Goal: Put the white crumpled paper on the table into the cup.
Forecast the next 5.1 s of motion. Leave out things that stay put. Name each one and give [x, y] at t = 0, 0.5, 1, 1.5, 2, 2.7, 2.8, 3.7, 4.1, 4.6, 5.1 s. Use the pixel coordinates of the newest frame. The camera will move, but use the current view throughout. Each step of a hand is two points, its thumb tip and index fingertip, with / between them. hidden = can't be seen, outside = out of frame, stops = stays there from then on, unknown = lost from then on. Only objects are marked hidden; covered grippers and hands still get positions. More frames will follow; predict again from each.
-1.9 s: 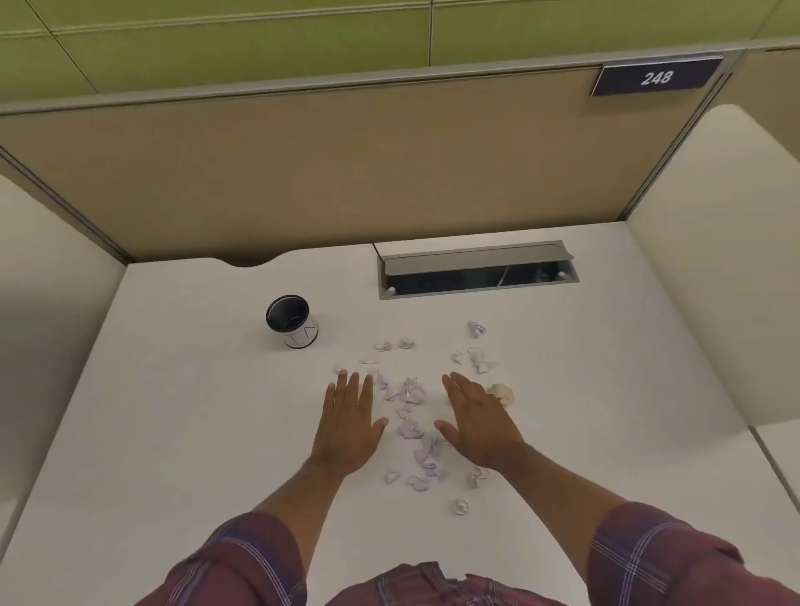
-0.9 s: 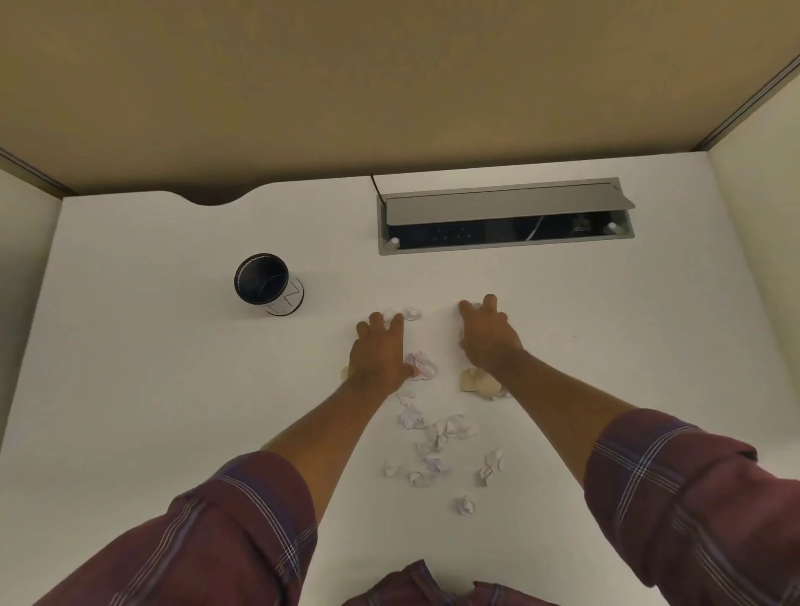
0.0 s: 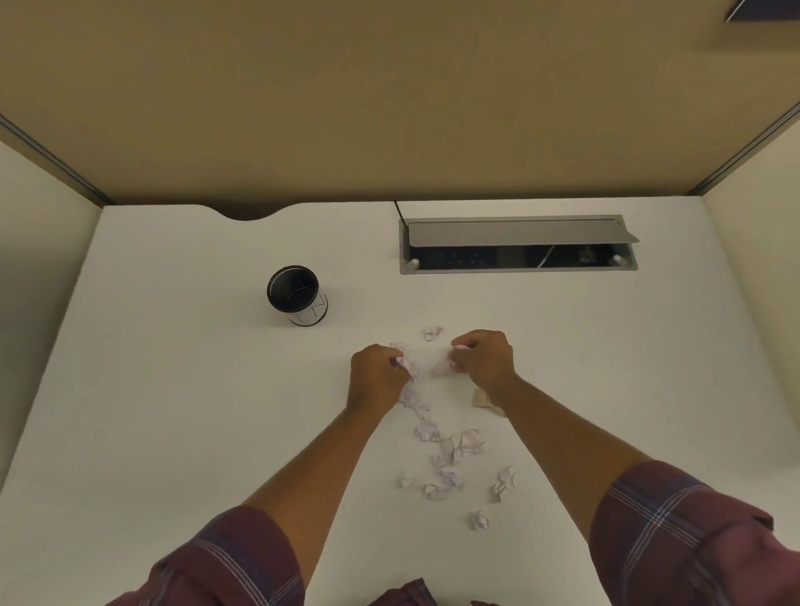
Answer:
white crumpled paper bunch: [448, 361] [343, 300] [287, 290] [285, 303] hidden hidden hidden hidden hidden hidden hidden
white crumpled paper bunch: [406, 365] [317, 387] [280, 405] [277, 387] [285, 296] [302, 287] [296, 298] stops
white crumpled paper bunch: [459, 447] [459, 447] [459, 447] [459, 447] [459, 447] [459, 447] [459, 447] [459, 447] [442, 459] [432, 472] [433, 476]
white crumpled paper bunch: [426, 429] [426, 429] [426, 429] [426, 429] [426, 429] [426, 429] [426, 429] [426, 429] [421, 425] [409, 453] [381, 457]
left hand: [398, 372]/[402, 376] [315, 390]/[318, 392] [273, 406]/[281, 414] [268, 389]/[276, 395] [274, 300]/[276, 297] [288, 293]/[290, 282] [285, 285]/[285, 269] [424, 481]/[414, 393] [416, 503]/[430, 417] [403, 468]/[407, 459] [373, 467]/[380, 462]
right hand: [452, 356]/[452, 351] [347, 296]/[349, 289] [296, 289]/[291, 283] [297, 289]/[294, 282] [364, 341]/[357, 331] [411, 376]/[405, 368] [413, 377]/[406, 369] [450, 463]/[460, 409] [438, 506]/[447, 433] [443, 492]/[437, 474] [439, 480]/[431, 480]

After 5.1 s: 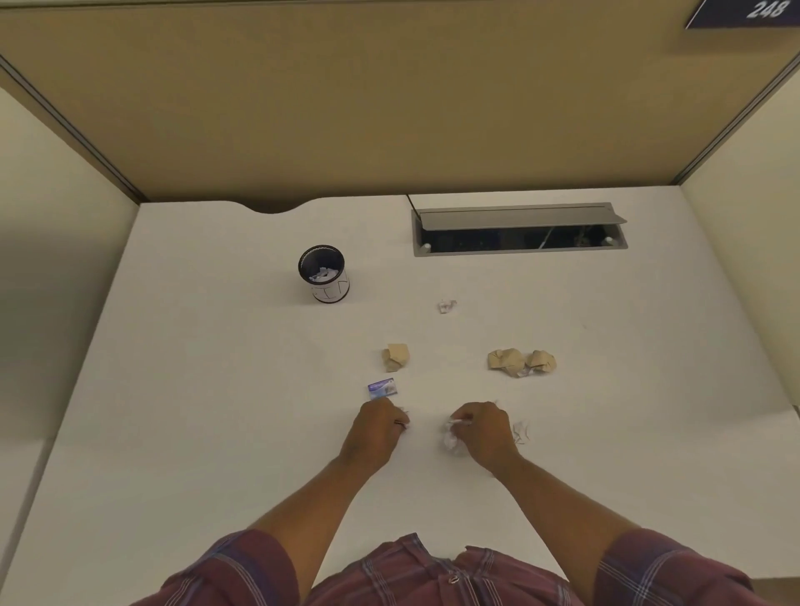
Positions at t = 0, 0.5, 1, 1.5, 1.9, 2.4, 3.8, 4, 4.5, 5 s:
white crumpled paper bunch: [452, 436] [401, 337] [317, 248] [318, 269] [325, 269] stops
white crumpled paper bunch: [404, 417] [343, 395] [289, 399] [282, 394] [299, 305] [333, 266] hidden hidden hidden hidden
small white crumpled paper: [446, 306] [446, 306] [446, 306] [446, 306] [446, 306] [446, 306] hidden hidden hidden [349, 368]
small white crumpled paper: [494, 457] [494, 457] [494, 457] [494, 457] [494, 457] [494, 457] hidden hidden hidden [438, 392]
left hand: [399, 421]/[405, 419] [340, 404]/[346, 397] [288, 406]/[296, 398] [283, 397]/[289, 389] [290, 304]/[302, 299] [329, 265]/[327, 263] [468, 334]/[457, 296] [465, 358]/[461, 324] [426, 432]/[432, 436] [346, 372]/[350, 367]
right hand: [460, 431]/[452, 431] [394, 332]/[390, 331] [322, 247]/[312, 255] [321, 266]/[319, 262] [362, 286]/[358, 272] [462, 348]/[459, 333] [486, 461]/[499, 403] [493, 475]/[491, 417] [504, 460]/[497, 463] [433, 387]/[433, 390]

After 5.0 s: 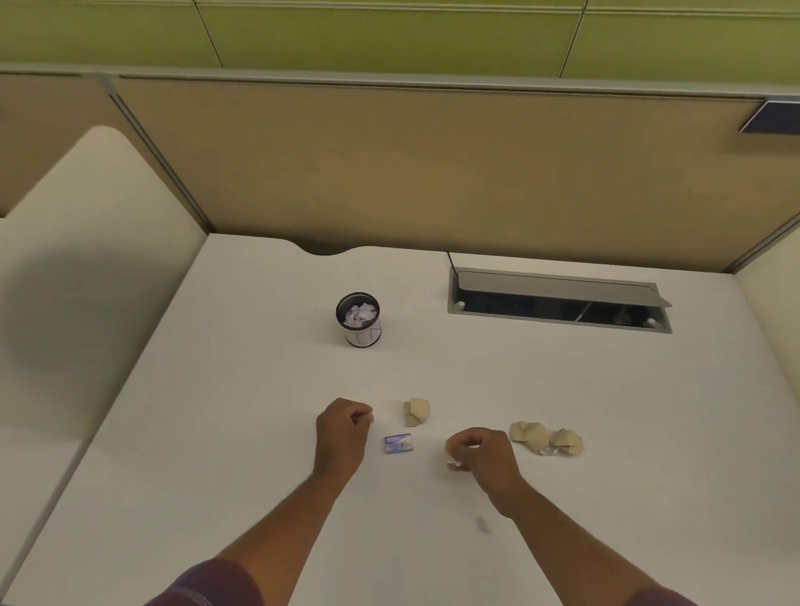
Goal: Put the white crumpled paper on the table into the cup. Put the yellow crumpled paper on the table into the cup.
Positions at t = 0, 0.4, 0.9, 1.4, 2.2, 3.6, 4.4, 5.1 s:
small white crumpled paper: [369, 416] [346, 311] [345, 306] hidden hidden hidden hidden hidden
small white crumpled paper: [454, 460] [379, 330] [353, 301] hidden hidden hidden hidden hidden
small white paper scrap: [482, 525] [482, 525] [482, 525] [482, 525] [482, 525] [479, 502] hidden hidden
large yellow crumpled paper: [546, 439] [546, 439] [546, 439] [546, 439] [546, 439] [534, 449] [402, 318] [346, 313]
small yellow crumpled paper: [416, 411] [416, 411] [416, 411] [416, 411] [422, 414] hidden [362, 436] [324, 430]
left hand: [364, 421]/[370, 417] [341, 317]/[345, 312] [333, 310]/[337, 305] [355, 367]/[355, 357] [414, 422]/[427, 404] [474, 506]/[482, 485] [362, 444]/[366, 424] [325, 436]/[326, 415]
right hand: [450, 452]/[449, 455] [386, 328]/[380, 328] [367, 296]/[361, 305] [425, 334]/[420, 333] [563, 434]/[568, 417] [546, 460]/[545, 467] [410, 326]/[405, 325] [372, 326]/[362, 316]

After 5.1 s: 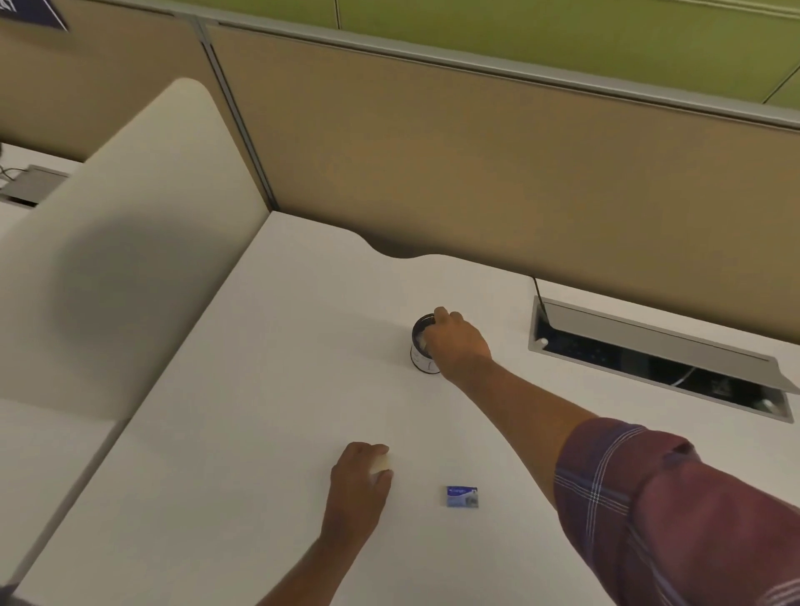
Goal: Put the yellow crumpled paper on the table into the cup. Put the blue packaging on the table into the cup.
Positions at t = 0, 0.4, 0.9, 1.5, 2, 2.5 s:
large yellow crumpled paper: [426, 339] [426, 341] [443, 344] stops
small yellow crumpled paper: [379, 464] [381, 437] [432, 332] [432, 341] stops
blue packaging: [462, 496] [462, 496] [462, 496] [462, 496] [460, 497] [465, 342]
left hand: [383, 475]/[387, 451] [390, 440]/[388, 417] [438, 345]/[437, 322] [452, 362]/[431, 320] [404, 433]/[382, 385] [401, 443]/[382, 389]
right hand: [453, 357]/[441, 343] [447, 349]/[437, 345] [502, 398]/[495, 387] [476, 509]/[480, 481] [472, 503]/[469, 488] [461, 354]/[471, 348]

